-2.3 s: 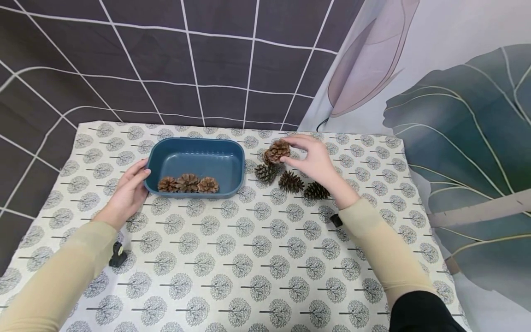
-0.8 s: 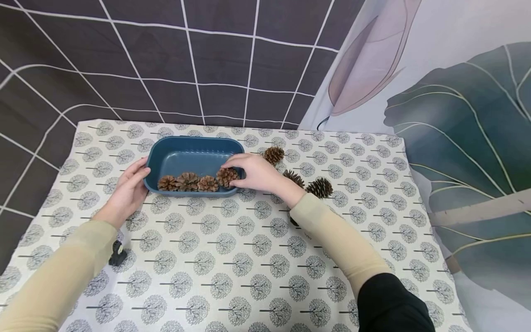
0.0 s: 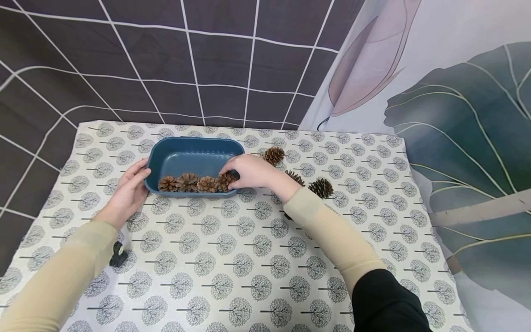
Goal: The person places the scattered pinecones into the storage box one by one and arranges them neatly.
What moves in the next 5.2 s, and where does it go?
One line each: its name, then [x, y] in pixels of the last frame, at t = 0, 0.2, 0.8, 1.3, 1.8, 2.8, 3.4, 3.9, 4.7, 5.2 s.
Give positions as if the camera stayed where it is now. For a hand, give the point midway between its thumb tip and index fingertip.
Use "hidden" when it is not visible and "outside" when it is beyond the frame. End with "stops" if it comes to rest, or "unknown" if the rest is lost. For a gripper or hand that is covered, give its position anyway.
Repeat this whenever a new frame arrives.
reddish brown pinecone: [274, 156] [274, 156] [274, 156] [274, 156] [274, 156] [274, 156] [273, 155] [269, 147] [235, 146] [210, 157]
right hand: [226, 181] [225, 182] [236, 165] [261, 149] [280, 146] [281, 153] [280, 150] [277, 143] [240, 141] [212, 151]

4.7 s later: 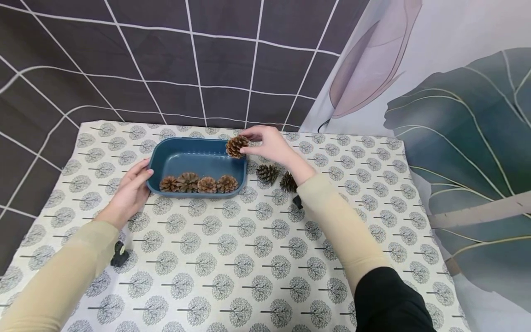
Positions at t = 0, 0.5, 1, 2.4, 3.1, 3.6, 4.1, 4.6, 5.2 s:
reddish brown pinecone: [237, 147] [212, 157] [191, 158] [175, 166] stops
right hand: [242, 142] [214, 152] [192, 154] [173, 163] [179, 154] [195, 145] [224, 145] [252, 148] [264, 163]

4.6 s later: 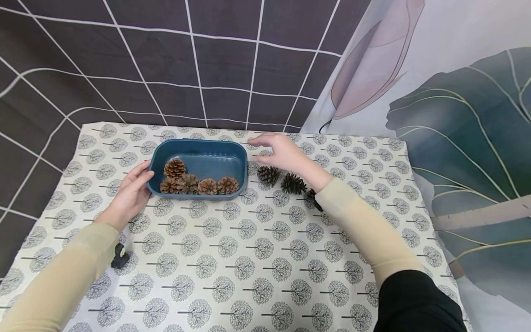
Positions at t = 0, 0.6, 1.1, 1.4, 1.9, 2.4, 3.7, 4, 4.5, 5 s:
dark round pinecone: [268, 174] [268, 174] [267, 171] [268, 171] [271, 172] [273, 171] [232, 153] [216, 157] [201, 160] [195, 163]
right hand: [253, 150] [265, 164] [263, 171] [264, 173] [268, 173] [270, 171] [229, 150] [215, 153] [199, 158] [190, 161]

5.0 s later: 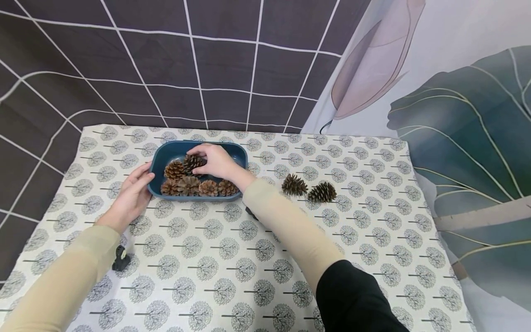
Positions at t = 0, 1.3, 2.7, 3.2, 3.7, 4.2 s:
right hand: [191, 162] [195, 165] [242, 160] [272, 172] [290, 180] [301, 183]

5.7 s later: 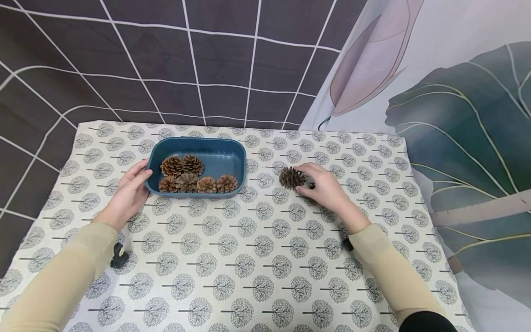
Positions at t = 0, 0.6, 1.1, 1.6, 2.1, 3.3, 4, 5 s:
dark spiky pinecone: [291, 178] [287, 172] [274, 165] [249, 161] [231, 162] [215, 165] stops
right hand: [300, 177] [294, 170] [279, 163] [255, 158] [234, 158] [212, 162] [209, 164] [232, 155]

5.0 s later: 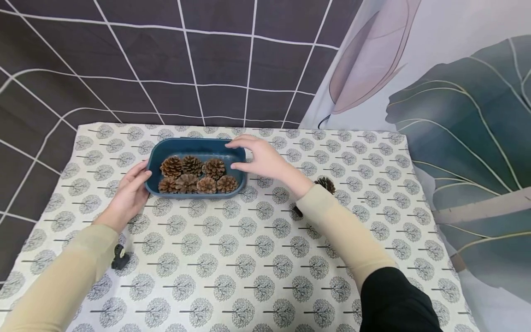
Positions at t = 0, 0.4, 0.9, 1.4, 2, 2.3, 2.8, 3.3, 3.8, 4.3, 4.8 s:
dark oval pinecone: [325, 185] [325, 185] [325, 185] [325, 185] [324, 186] [323, 187] [321, 187] [320, 185] [315, 179] [297, 169] [270, 157]
right hand: [231, 155] [259, 155] [294, 164] [311, 176] [318, 186] [320, 187] [318, 188] [318, 185] [312, 179] [295, 170] [267, 157]

